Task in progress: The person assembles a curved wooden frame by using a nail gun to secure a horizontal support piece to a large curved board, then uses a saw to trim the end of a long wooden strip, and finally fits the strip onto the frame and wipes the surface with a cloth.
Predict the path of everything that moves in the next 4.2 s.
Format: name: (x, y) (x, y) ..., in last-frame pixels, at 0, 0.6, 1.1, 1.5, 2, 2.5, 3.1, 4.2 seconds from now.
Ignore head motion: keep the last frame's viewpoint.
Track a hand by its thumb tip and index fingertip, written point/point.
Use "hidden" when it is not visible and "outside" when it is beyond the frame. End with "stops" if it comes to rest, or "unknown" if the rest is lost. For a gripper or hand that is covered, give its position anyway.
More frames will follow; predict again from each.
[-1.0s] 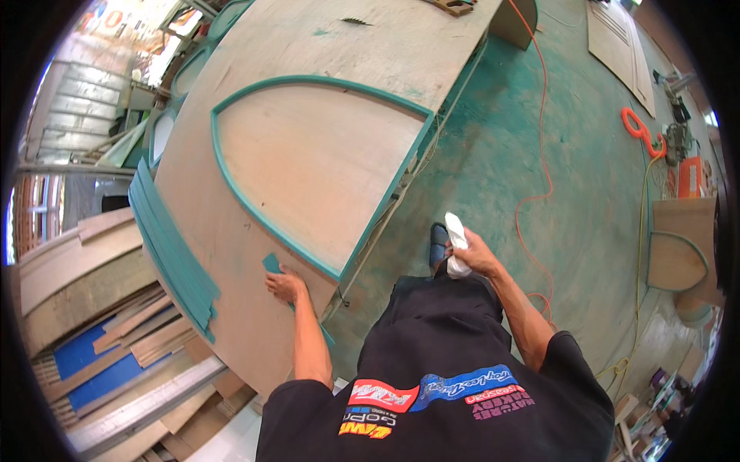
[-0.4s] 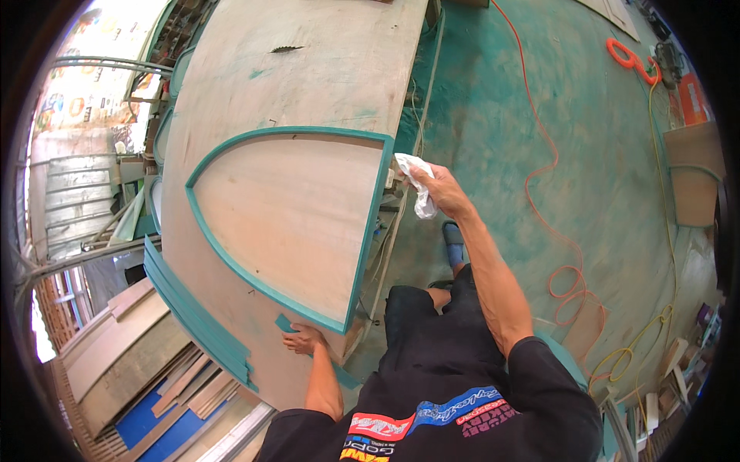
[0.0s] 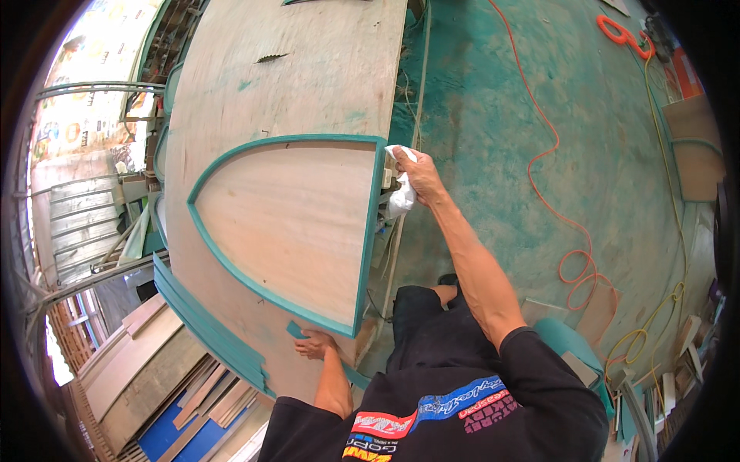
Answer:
white plastic glue bag: (402, 185) (395, 176) (393, 185) (391, 202) (384, 232) (377, 270) (367, 318) (550, 183)
long teal wooden strip: (297, 331) (297, 332) (296, 333) (297, 331) (295, 330) (294, 327) (293, 321) (325, 352)
left hand: (301, 331)/(296, 340) (301, 331)/(295, 341) (301, 331)/(295, 342) (301, 330)/(295, 341) (301, 330)/(296, 340) (301, 327)/(297, 336) (300, 320)/(296, 329) (328, 347)/(315, 350)
right hand: (396, 146)/(389, 151) (394, 137)/(388, 148) (394, 146)/(387, 157) (392, 165)/(386, 178) (386, 201)/(381, 214) (380, 240)/(376, 253) (370, 295)/(368, 303) (547, 183)/(550, 171)

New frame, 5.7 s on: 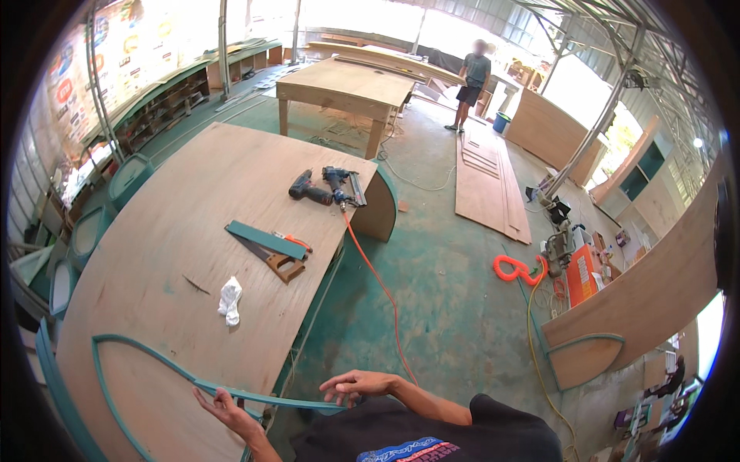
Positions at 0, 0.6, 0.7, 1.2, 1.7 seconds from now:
long teal wooden strip: (272, 401) (282, 375) (284, 373) (288, 373) (293, 366)
left hand: (214, 393)/(195, 389) (223, 374)/(217, 374) (224, 374)/(220, 374) (227, 369)/(226, 366) (231, 366)/(228, 365)
right hand: (336, 387)/(322, 389) (349, 361)/(335, 368) (349, 358)/(336, 369) (353, 360)/(347, 375) (361, 350)/(350, 366)

